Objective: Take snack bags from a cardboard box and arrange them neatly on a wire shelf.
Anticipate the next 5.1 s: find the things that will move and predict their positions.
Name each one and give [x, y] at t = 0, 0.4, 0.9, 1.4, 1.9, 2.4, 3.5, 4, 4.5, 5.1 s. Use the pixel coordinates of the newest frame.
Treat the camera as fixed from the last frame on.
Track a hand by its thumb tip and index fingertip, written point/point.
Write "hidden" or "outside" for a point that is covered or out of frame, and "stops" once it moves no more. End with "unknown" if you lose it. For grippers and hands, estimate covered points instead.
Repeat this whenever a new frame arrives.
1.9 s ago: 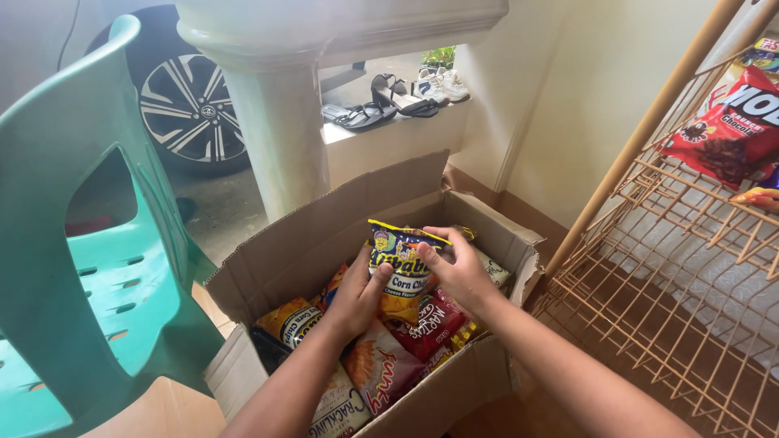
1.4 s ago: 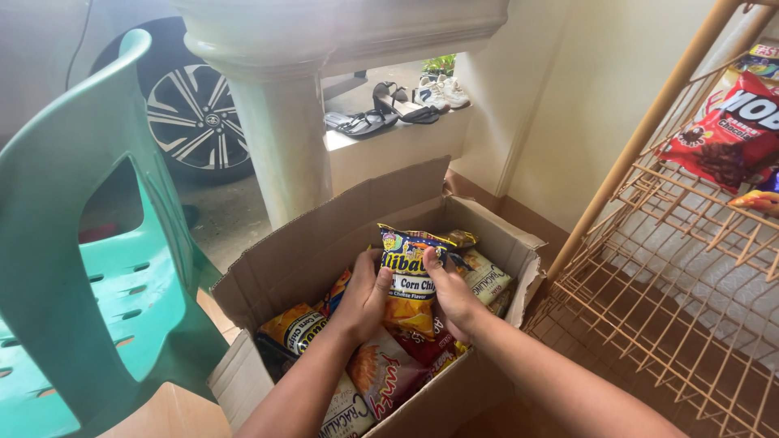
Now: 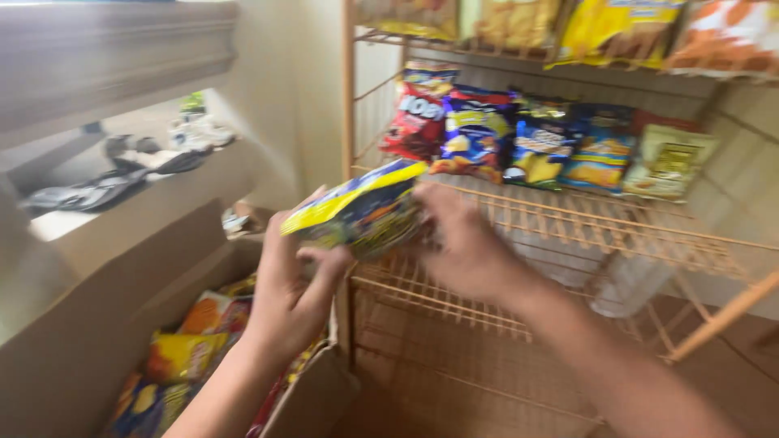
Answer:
Alibaba corn chips bag: [362, 212] [609, 137] [606, 157] [591, 154] [595, 153] [591, 146] [603, 148] [605, 151] [611, 145] [595, 148]
left hand: [344, 251]/[319, 194] [566, 186]/[556, 138] [584, 198]/[570, 178] [574, 208]/[550, 161] [572, 204]/[546, 165] [567, 200]/[538, 156] [579, 198]/[551, 167] [587, 185]/[560, 169] [585, 181]/[574, 169] [580, 186]/[586, 172]
right hand: [403, 248]/[405, 194] [607, 174]/[625, 137] [604, 184]/[608, 171] [590, 178]/[617, 182] [601, 182]/[614, 179] [584, 189]/[596, 151] [578, 213]/[591, 155] [588, 192]/[588, 165] [585, 192]/[583, 179] [568, 172]/[564, 164]

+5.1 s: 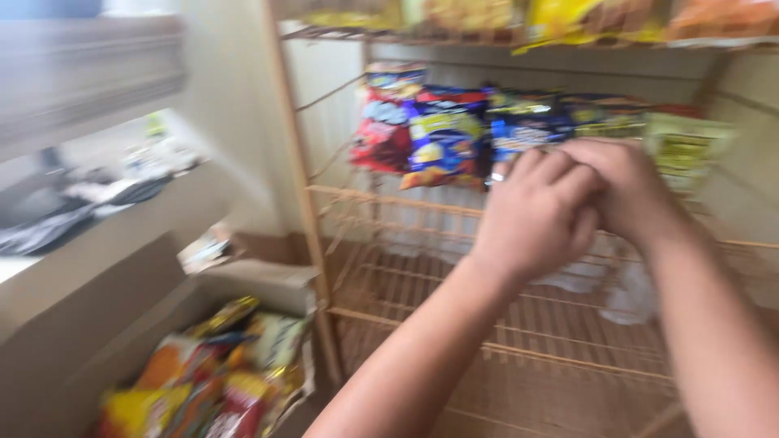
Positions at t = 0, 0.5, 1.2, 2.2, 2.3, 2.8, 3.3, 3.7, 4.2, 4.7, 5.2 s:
Alibaba corn chips bag: hidden outside outside [194, 358] [207, 344] [208, 351] [240, 323] [417, 210] [732, 131] [694, 155] [672, 159]
left hand: [580, 204]/[587, 186] [218, 385]/[239, 351] outside [181, 338]/[191, 344] [191, 337]/[192, 339] [200, 336]/[220, 333] [268, 353]/[249, 313] [415, 260]/[377, 206] [664, 179]/[653, 134] [635, 192]/[649, 159] [613, 200]/[611, 163]
right hand: [563, 182]/[558, 172] [306, 335]/[314, 329] outside [198, 404]/[222, 346] [228, 356]/[244, 328] [255, 331]/[251, 324] [272, 324]/[282, 300] [421, 246]/[448, 185] [709, 152]/[761, 111] [691, 168]/[702, 155] [676, 169]/[708, 153]

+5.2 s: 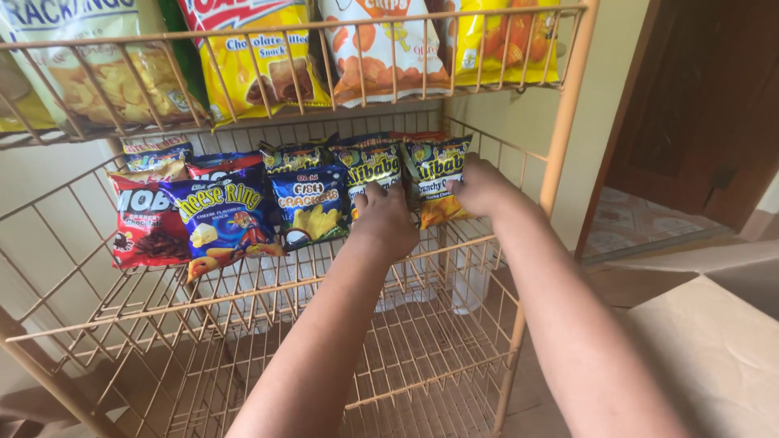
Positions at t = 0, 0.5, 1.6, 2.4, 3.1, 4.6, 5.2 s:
left hand: [406, 228]/[396, 194] [406, 244]/[384, 190] [411, 237]/[405, 200] [418, 214]/[399, 191] [276, 260]/[279, 241] [246, 244]/[237, 226] outside
right hand: [448, 184]/[465, 166] [455, 202]/[468, 156] [441, 216]/[440, 191] [446, 203]/[446, 190] [272, 248]/[278, 230] [283, 243]/[294, 240] outside

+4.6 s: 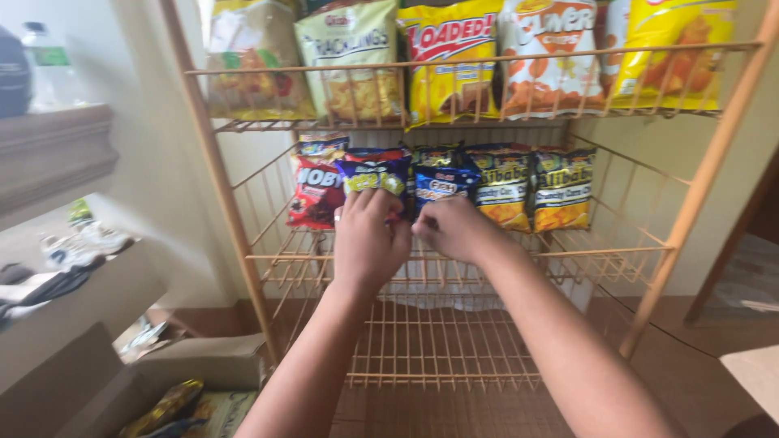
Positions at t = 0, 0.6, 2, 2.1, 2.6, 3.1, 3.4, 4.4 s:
pink Funky snack bag: hidden outside outside outside outside outside [196, 319] [328, 205]
left hand: [396, 224]/[391, 210] outside/[177, 418] outside outside outside outside [201, 365]/[161, 334] [322, 233]/[318, 208]
right hand: [416, 230]/[423, 230] [241, 401]/[245, 394] outside outside outside outside/[178, 417] [258, 326]/[262, 280] [333, 216]/[365, 188]

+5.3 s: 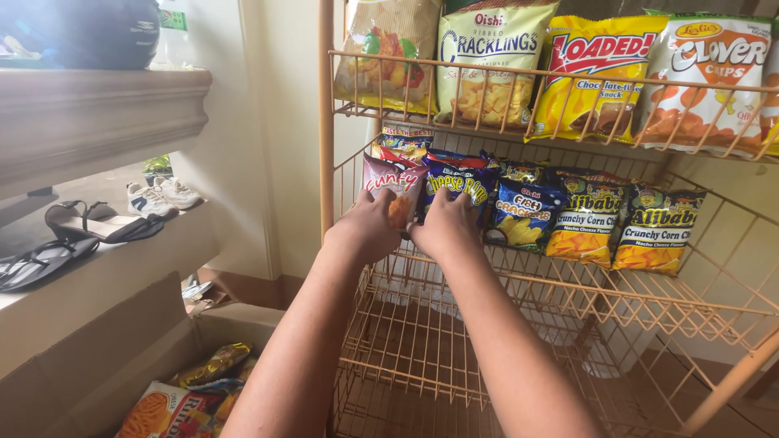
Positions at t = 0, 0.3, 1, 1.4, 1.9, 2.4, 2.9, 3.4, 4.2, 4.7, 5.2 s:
left hand: [392, 234]/[389, 195] [389, 232]/[392, 195] [393, 233]/[387, 188] [404, 234]/[390, 189] [308, 302]/[320, 288] outside outside outside outside outside outside/[82, 428]
right hand: [409, 229]/[446, 195] [406, 227]/[443, 196] [408, 226]/[434, 207] [397, 239]/[411, 232] [370, 249]/[382, 254] outside outside outside outside [182, 419]/[172, 418] [182, 426]/[202, 392]

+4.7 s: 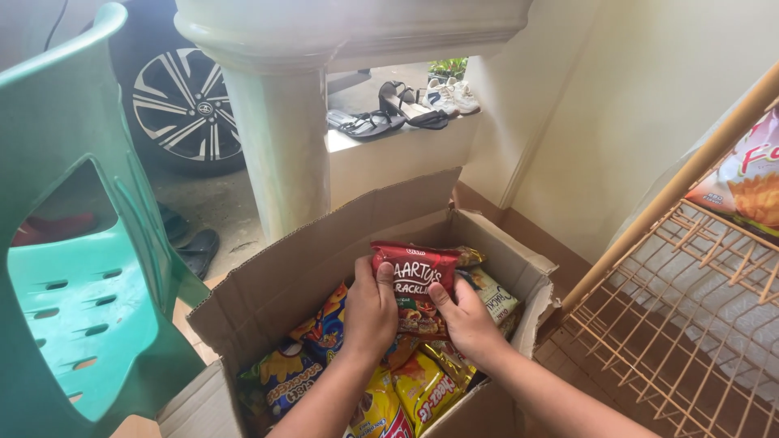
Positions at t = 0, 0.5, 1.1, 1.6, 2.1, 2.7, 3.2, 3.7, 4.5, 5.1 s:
red Marty's crackling bag: [415, 287] [421, 288] [449, 289] outside outside outside outside outside outside outside
left hand: [384, 262]/[382, 262] [391, 264]/[384, 249] [420, 287]/[411, 250] outside outside outside outside outside outside outside
right hand: [437, 282]/[424, 276] [438, 287]/[450, 270] [473, 313]/[512, 266] outside outside outside outside outside outside outside

